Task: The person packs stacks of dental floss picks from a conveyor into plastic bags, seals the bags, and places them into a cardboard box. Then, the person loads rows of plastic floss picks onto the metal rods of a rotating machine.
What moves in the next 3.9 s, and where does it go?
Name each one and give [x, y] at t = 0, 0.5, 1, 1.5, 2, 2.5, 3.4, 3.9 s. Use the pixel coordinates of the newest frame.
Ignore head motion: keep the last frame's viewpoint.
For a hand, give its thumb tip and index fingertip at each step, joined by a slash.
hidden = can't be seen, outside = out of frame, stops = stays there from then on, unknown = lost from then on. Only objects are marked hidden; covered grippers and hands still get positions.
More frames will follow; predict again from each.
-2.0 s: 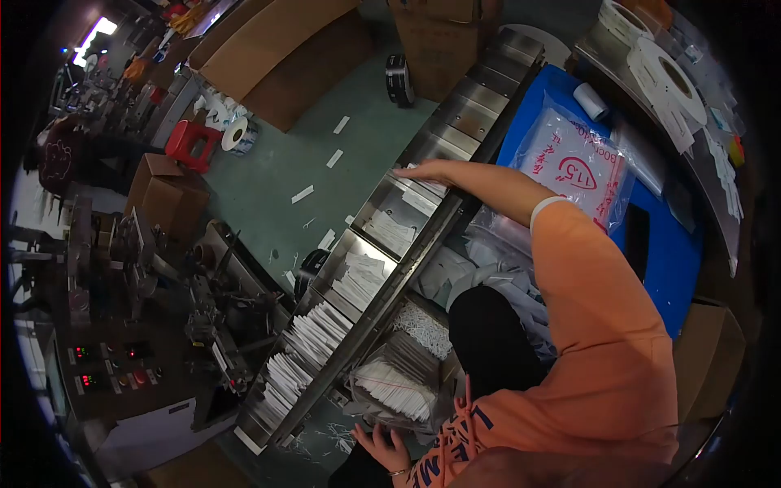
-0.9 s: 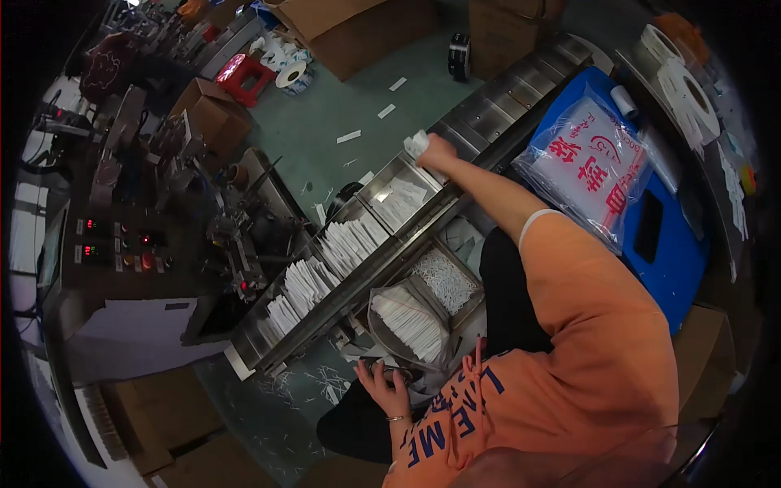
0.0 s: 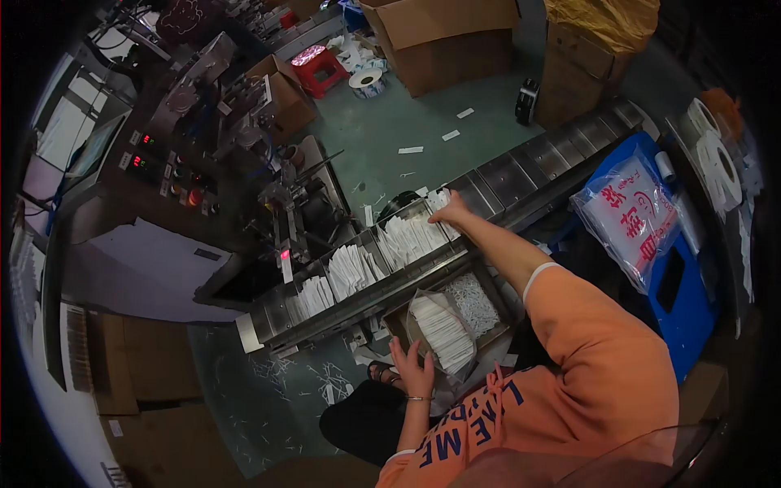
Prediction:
stack of white floss picks: [439, 205] [461, 197] [426, 328] [423, 333] hidden hidden hidden hidden
left hand: [425, 355]/[415, 343] [424, 352]/[411, 335] [410, 362]/[405, 338] [413, 357]/[392, 335] [414, 359]/[394, 337] [405, 327]/[424, 320] [452, 326]/[453, 319] [449, 346]/[435, 310]
right hand: [425, 219]/[443, 193] [451, 202]/[452, 185] [434, 343]/[414, 332] [438, 350]/[411, 325] [459, 315]/[452, 303] [449, 295]/[439, 298] [462, 328]/[459, 309] [463, 325]/[459, 308]

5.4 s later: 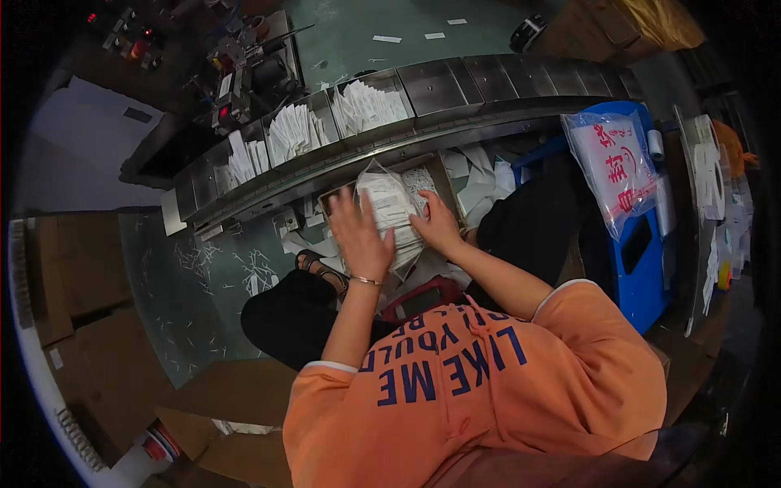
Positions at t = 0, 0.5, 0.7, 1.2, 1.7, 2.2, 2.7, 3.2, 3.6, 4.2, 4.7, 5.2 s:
clear zip bag of floss picks: [390, 217] [381, 203] [384, 210] [391, 215] [519, 434] outside [554, 460] [517, 419] [537, 429] [565, 460] [561, 447] [553, 450]
left hand: [390, 231]/[360, 191] [390, 239]/[377, 213] [399, 235]/[380, 218] [359, 265]/[351, 250] [425, 463]/[392, 477] outside outside [409, 456]/[383, 460] [574, 407]/[567, 404] [649, 397]/[655, 399] [656, 373]/[662, 376] [644, 385]/[647, 388]
right hand: [416, 216]/[417, 194] [389, 229]/[384, 207] [378, 224]/[390, 201] [377, 206]/[363, 185] [533, 439]/[507, 437] [644, 443]/[655, 435] [625, 401]/[629, 385] [605, 365]/[610, 353] [609, 379]/[609, 367] [646, 386]/[651, 373] [656, 359]/[652, 352] [644, 369]/[643, 358]

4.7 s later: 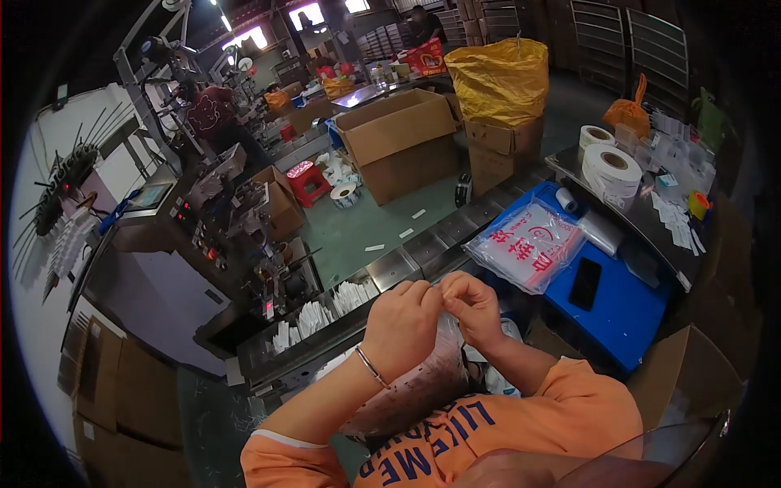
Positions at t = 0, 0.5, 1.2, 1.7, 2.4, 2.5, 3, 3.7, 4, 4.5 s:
clear zip bag of floss picks: [409, 384] [404, 388] [400, 377] [402, 372] [399, 391] [400, 393] [403, 388] [371, 387] [371, 381] [380, 385]
left hand: [434, 307]/[431, 303] [425, 315]/[420, 313] [397, 335]/[391, 335] [368, 362]/[363, 361] [445, 326]/[437, 320] [448, 333]/[441, 329] [349, 398]/[349, 394] [458, 377]/[448, 370] [448, 367]/[437, 364] [289, 397]/[285, 397]
right hand: [443, 304]/[446, 305] [432, 313]/[436, 311] [443, 304]/[450, 301] [448, 305]/[457, 301] [450, 324]/[456, 322] [457, 322]/[464, 322] [374, 356]/[369, 366] [421, 333]/[413, 341] [452, 368]/[461, 355] [460, 349]/[473, 341]

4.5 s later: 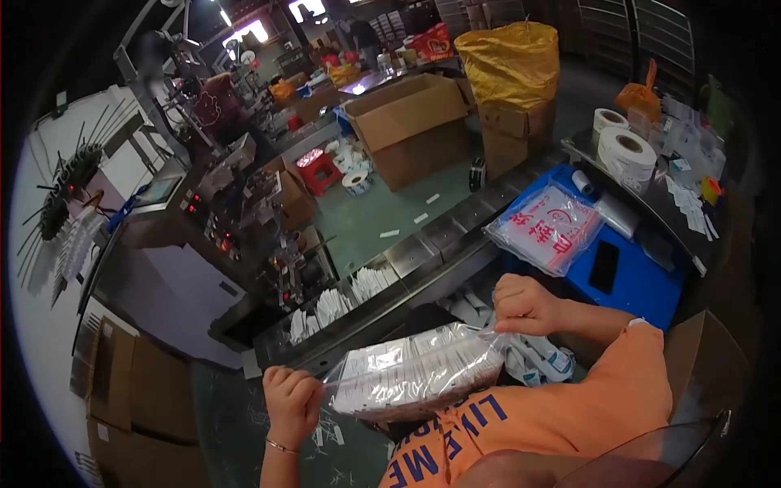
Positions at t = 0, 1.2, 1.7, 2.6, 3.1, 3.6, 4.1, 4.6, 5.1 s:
clear zip bag of floss picks: [415, 372] [377, 327] [370, 333] [367, 325] [372, 370] [354, 398] [327, 423] outside outside
left hand: [317, 389]/[314, 389] [336, 349]/[360, 333] [337, 353]/[349, 339] [290, 321]/[312, 300] [314, 367]/[337, 346] [300, 403]/[313, 391] [359, 450]/[348, 453] outside outside
right hand: [495, 331]/[507, 323] [421, 313]/[426, 280] [426, 303]/[424, 277] [394, 277]/[377, 287] [400, 296]/[385, 311] [367, 334]/[363, 331] [387, 392]/[377, 378] [282, 470]/[246, 441] [308, 418]/[287, 401]

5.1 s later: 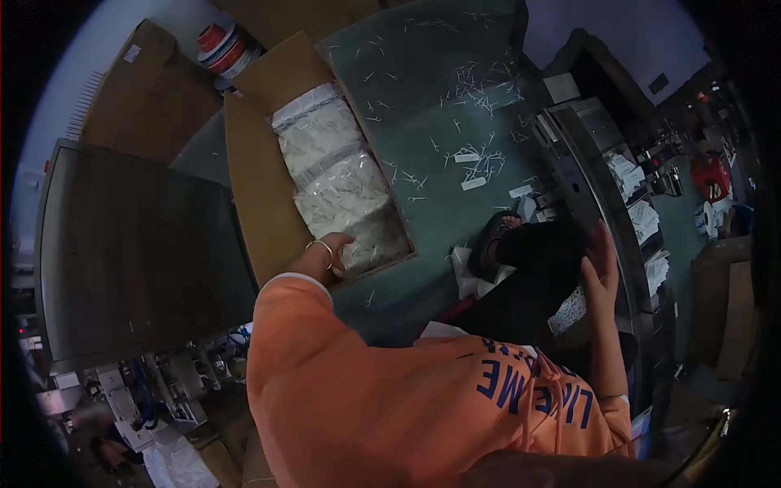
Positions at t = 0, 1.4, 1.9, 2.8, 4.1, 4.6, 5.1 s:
clear zip bag of floss picks: [350, 213] hidden hidden outside hidden hidden hidden
left hand: [350, 261]/[354, 239] [575, 226]/[587, 212] [562, 233]/[566, 233] outside unknown
right hand: [581, 263]/[598, 225] [618, 382]/[623, 375] [648, 366]/[648, 361] unknown

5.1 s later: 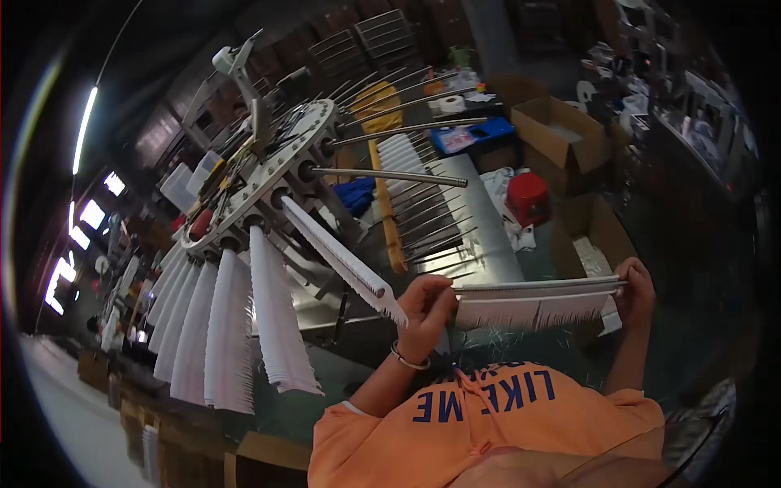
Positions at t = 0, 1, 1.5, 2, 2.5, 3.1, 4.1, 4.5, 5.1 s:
row of white floss picks: [535, 304] [345, 253] [345, 253] [345, 253] [345, 253] [345, 253] hidden hidden hidden
long metal transfer rod: [537, 285] [411, 178] [391, 173] [384, 182] [405, 183] [555, 196] [509, 154] [497, 142] [515, 147]
left hand: [447, 296]/[445, 285] [428, 314]/[421, 295] [391, 352]/[392, 341] [385, 353]/[386, 347] [383, 348]/[385, 342] [388, 347]/[390, 342] [475, 239]/[473, 237] [423, 222]/[413, 222] [516, 162]/[524, 170]
right hand: [629, 268]/[622, 273] [523, 188]/[509, 181] [538, 164]/[510, 189] [501, 177]/[488, 209] [538, 172]/[512, 215] [703, 243]/[676, 259] [553, 147]/[541, 152] [537, 138]/[527, 136] [504, 123]/[502, 132]

